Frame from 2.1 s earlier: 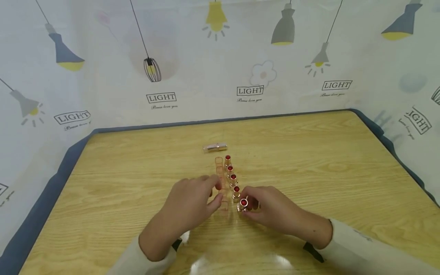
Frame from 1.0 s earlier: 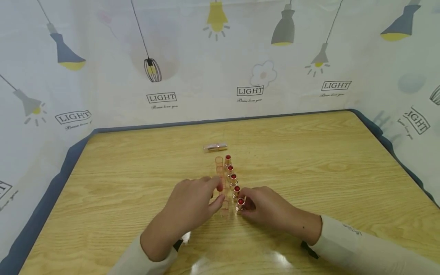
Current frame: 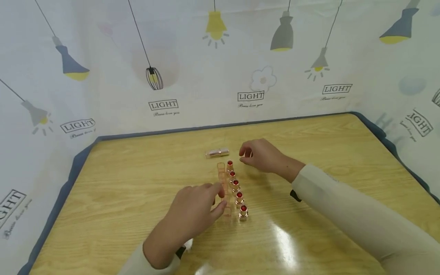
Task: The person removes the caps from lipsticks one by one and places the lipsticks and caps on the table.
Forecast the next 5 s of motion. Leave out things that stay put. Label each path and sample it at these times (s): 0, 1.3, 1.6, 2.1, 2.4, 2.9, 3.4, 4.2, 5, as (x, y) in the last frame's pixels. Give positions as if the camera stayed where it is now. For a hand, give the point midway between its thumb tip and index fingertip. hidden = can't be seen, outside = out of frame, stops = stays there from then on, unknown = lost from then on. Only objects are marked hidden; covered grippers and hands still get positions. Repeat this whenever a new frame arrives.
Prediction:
red lipstick in metallic tube: (220, 153) (220, 153) (217, 152) (220, 152) (225, 149) (225, 154) (227, 173) (230, 179) (231, 180)
clear pink lipstick cap: (212, 154) (212, 154) (210, 153) (212, 153) (217, 149) (217, 153) (216, 174) (218, 180) (220, 180)
left hand: (225, 199) (223, 198) (223, 198) (222, 196) (223, 195) (217, 175) (218, 169) (223, 178) (224, 178)
right hand: (240, 159) (223, 150) (224, 152) (226, 152) (229, 150) (231, 156) (233, 173) (230, 177) (231, 179)

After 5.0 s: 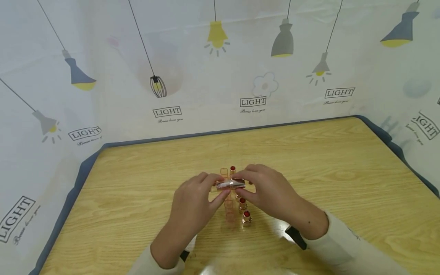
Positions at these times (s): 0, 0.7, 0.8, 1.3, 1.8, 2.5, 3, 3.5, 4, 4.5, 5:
red lipstick in metallic tube: (232, 184) (233, 185) (234, 185) (234, 185) (234, 185) (235, 186) (236, 186) (237, 186) (237, 187) (242, 180) (246, 168)
clear pink lipstick cap: (221, 185) (222, 186) (222, 186) (222, 187) (222, 187) (223, 188) (223, 188) (224, 188) (224, 188) (218, 184) (212, 174)
left hand: (227, 183) (228, 185) (229, 185) (229, 186) (229, 186) (229, 187) (229, 187) (230, 188) (230, 187) (225, 182) (215, 175)
right hand: (234, 184) (236, 185) (236, 185) (236, 186) (237, 186) (238, 186) (238, 187) (239, 186) (240, 187) (244, 180) (251, 171)

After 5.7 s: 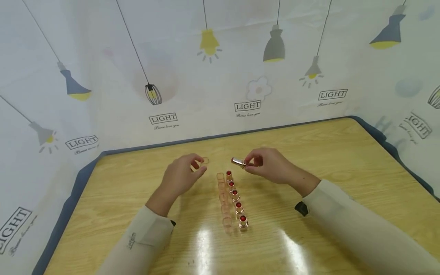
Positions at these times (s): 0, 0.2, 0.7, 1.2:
red lipstick in metallic tube: (241, 163) (238, 161) (235, 162) (230, 165)
clear pink lipstick cap: (202, 163) (202, 164) (210, 167) (215, 168)
left hand: (207, 164) (207, 165) (213, 169) (218, 170)
right hand: (245, 167) (242, 167) (237, 168) (233, 169)

